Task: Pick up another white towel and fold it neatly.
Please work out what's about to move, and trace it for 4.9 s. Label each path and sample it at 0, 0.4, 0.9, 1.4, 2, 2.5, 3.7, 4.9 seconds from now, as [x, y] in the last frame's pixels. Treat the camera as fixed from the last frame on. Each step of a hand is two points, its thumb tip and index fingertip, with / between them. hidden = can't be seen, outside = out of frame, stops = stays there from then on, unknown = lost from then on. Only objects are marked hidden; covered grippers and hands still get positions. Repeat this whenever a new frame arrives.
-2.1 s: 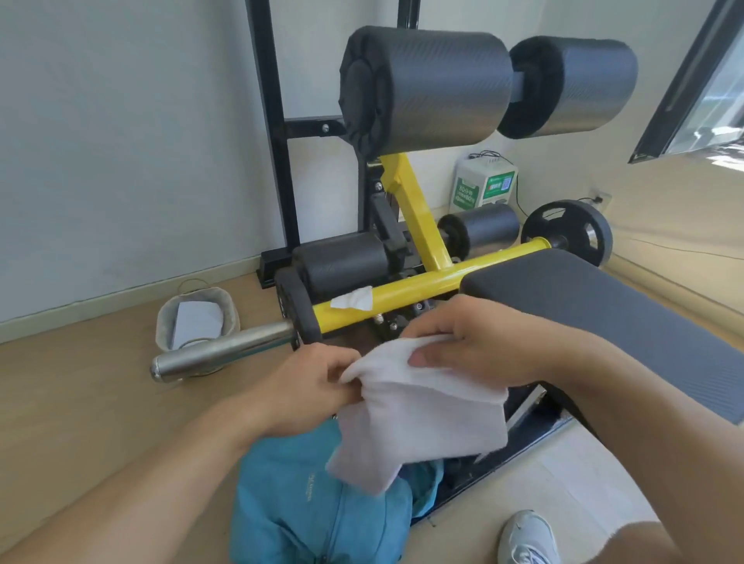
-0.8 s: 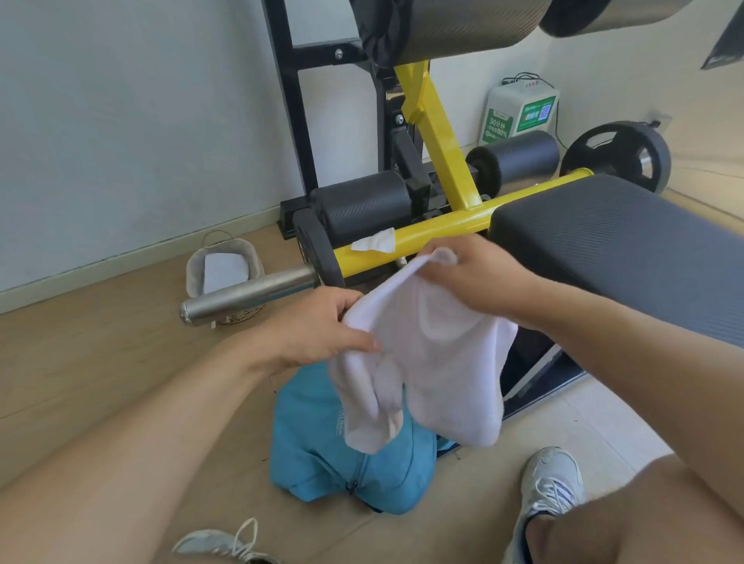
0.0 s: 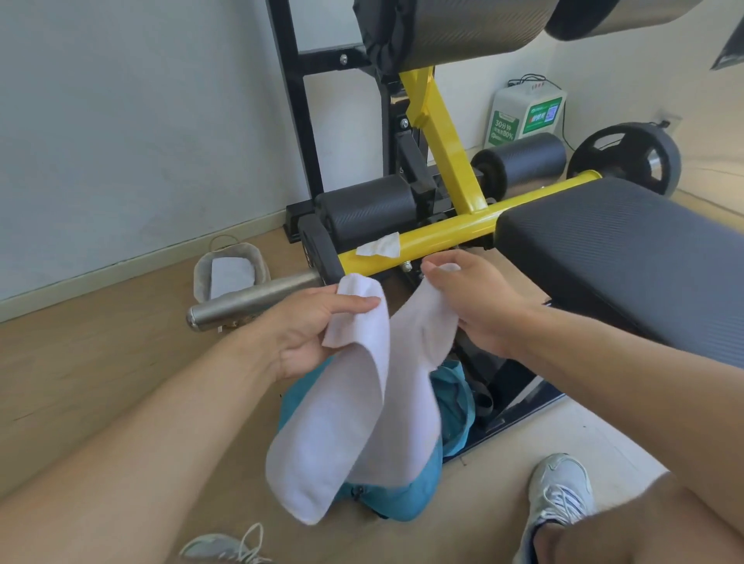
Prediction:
white towel: [366, 390] [378, 347] [385, 358] [388, 365] [381, 369] [345, 350] [403, 324] [380, 373]
left hand: [379, 307]/[382, 298] [361, 281]/[368, 273] [368, 283]/[395, 289] [390, 296]/[406, 300] [377, 276]/[381, 312] [248, 260]/[259, 286] [312, 264]/[324, 281] [367, 292]/[374, 298]
right hand: [421, 261]/[418, 263] [382, 290]/[372, 279] [384, 286]/[388, 290] [388, 292]/[401, 292] [379, 320]/[397, 312] [412, 353]/[425, 343] [489, 257]/[492, 261] [414, 332]/[429, 322]

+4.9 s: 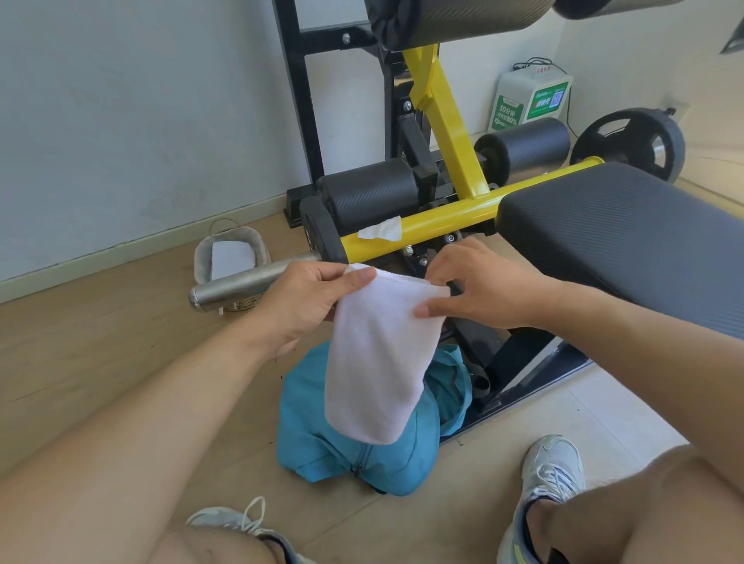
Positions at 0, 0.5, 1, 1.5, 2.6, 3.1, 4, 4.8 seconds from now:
white towel: [381, 351] [387, 327] [334, 346] [376, 356] [389, 338] [406, 350] [366, 365] [395, 311]
left hand: [370, 271]/[377, 278] [369, 261]/[363, 283] [362, 306]/[370, 268] [372, 313]/[387, 257] [344, 288]/[344, 290] [388, 298]/[380, 297] [387, 338]/[367, 326] [379, 303]/[384, 294]
right hand: [415, 311]/[430, 302] [411, 313]/[412, 310] [411, 393]/[406, 375] [384, 372]/[387, 348] [423, 306]/[431, 300] [385, 309]/[396, 289] [396, 364]/[380, 319] [426, 281]/[407, 290]

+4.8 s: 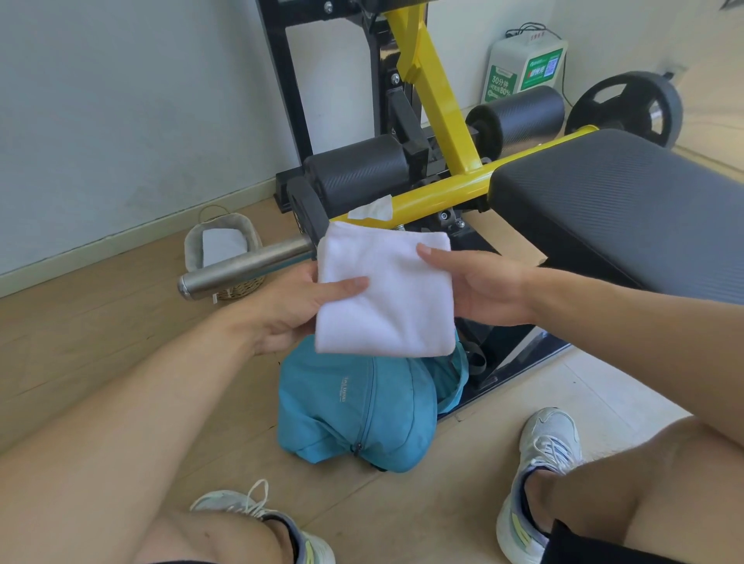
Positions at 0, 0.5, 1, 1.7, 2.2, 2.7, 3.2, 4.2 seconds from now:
white towel: [386, 291] [380, 274] [377, 295] [398, 326] [391, 314] [385, 304] [376, 302] [382, 295]
left hand: [368, 283]/[374, 274] [345, 283]/[362, 261] [342, 313]/[374, 286] [393, 279]/[373, 289] [385, 265]/[373, 266] [371, 243]/[367, 271] [355, 231]/[346, 253] [373, 237]/[357, 274]
right hand: [416, 258]/[397, 269] [417, 275]/[399, 259] [383, 349]/[373, 233] [388, 327]/[377, 315] [383, 327]/[386, 310] [381, 311]/[368, 268] [386, 284]/[366, 285] [386, 274]/[379, 280]

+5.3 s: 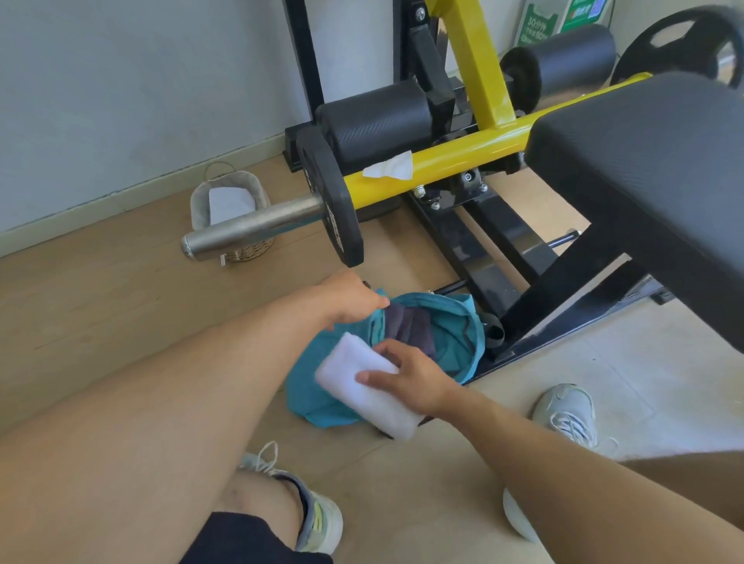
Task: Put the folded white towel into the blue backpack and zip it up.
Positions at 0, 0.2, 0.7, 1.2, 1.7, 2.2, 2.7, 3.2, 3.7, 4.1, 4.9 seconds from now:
white towel: [364, 386] [332, 402] [406, 345] [388, 330] [378, 324] [378, 324] hidden hidden hidden hidden hidden
blue backpack: [384, 349] [390, 344] [363, 358] [365, 356] [367, 356] [353, 357] [291, 368] [352, 315] [425, 312] [439, 337] [464, 330]
left hand: [388, 299]/[356, 304] [375, 337]/[339, 325] [331, 325]/[331, 322] [353, 335]/[351, 330] [362, 317]/[362, 311] [358, 306]/[365, 311] [280, 250]/[295, 248] [298, 286]/[317, 287] [351, 306]/[364, 285] [349, 309]/[366, 304] [336, 288]/[340, 305]
right hand: [357, 373]/[368, 363] [318, 398]/[324, 368] [407, 326]/[400, 345] [392, 328]/[405, 327] [434, 320]/[455, 315] [430, 309]/[427, 316] [326, 308]/[311, 260] [373, 176]/[376, 137] [456, 213]/[456, 171] [454, 229]/[457, 200] [534, 212]/[479, 186]

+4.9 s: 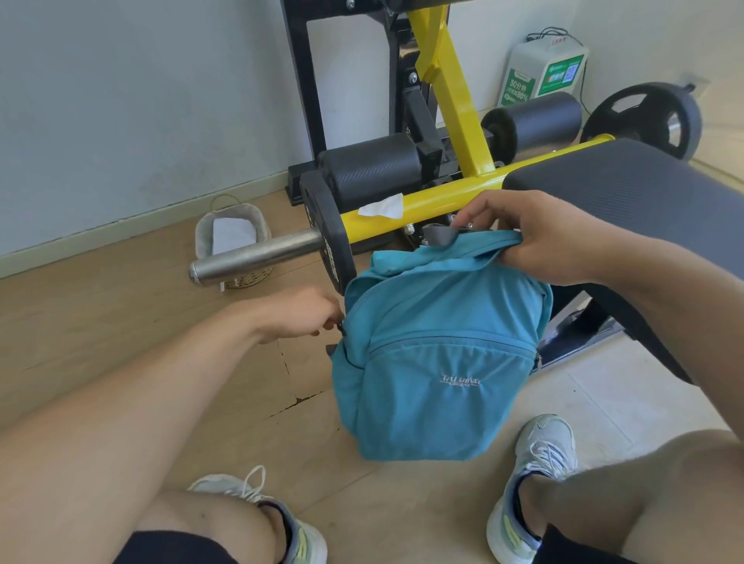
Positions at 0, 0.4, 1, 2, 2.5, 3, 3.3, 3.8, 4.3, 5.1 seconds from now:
blue backpack: [436, 349] [432, 346] [437, 351] [442, 363] [423, 344] [389, 347] [385, 344] [359, 347] [350, 320] [325, 383]
left hand: [330, 314]/[333, 330] [338, 295]/[325, 303] [345, 283]/[332, 296] [391, 335]/[364, 325] [350, 345]/[325, 336] [391, 280]/[372, 274] [395, 239]/[351, 262] [377, 250]/[342, 277] [330, 214]/[320, 220] [323, 296]/[300, 282]
right hand: [500, 253]/[453, 230] [506, 256]/[479, 242] [498, 253]/[501, 248] [374, 279]/[386, 296] [484, 205]/[482, 236] [394, 175]/[410, 210] [413, 189]/[416, 228] [404, 197]/[405, 232] [431, 288]/[433, 310] [342, 310]/[333, 321]

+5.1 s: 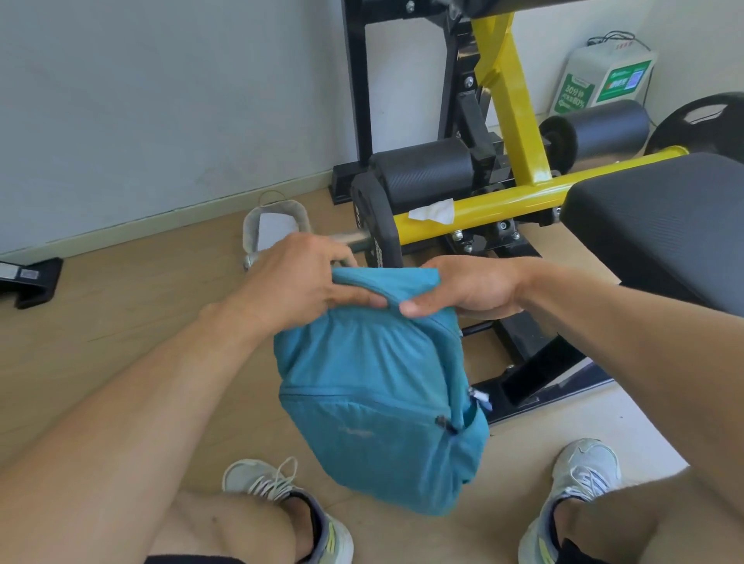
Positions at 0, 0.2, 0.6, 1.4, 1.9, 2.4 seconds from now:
blue backpack: [381, 384] [380, 398] [383, 345] [327, 332] [331, 333] [335, 328]
left hand: [390, 298]/[360, 281] [365, 366]/[323, 349] [338, 326]/[346, 296] [296, 287]/[261, 286] [299, 276]/[273, 277] [304, 267]/[289, 245]
right hand: [403, 313]/[389, 322] [407, 349]/[391, 335] [407, 287]/[427, 265] [367, 269]/[350, 247] [370, 260]/[368, 246] [367, 253]/[374, 228]

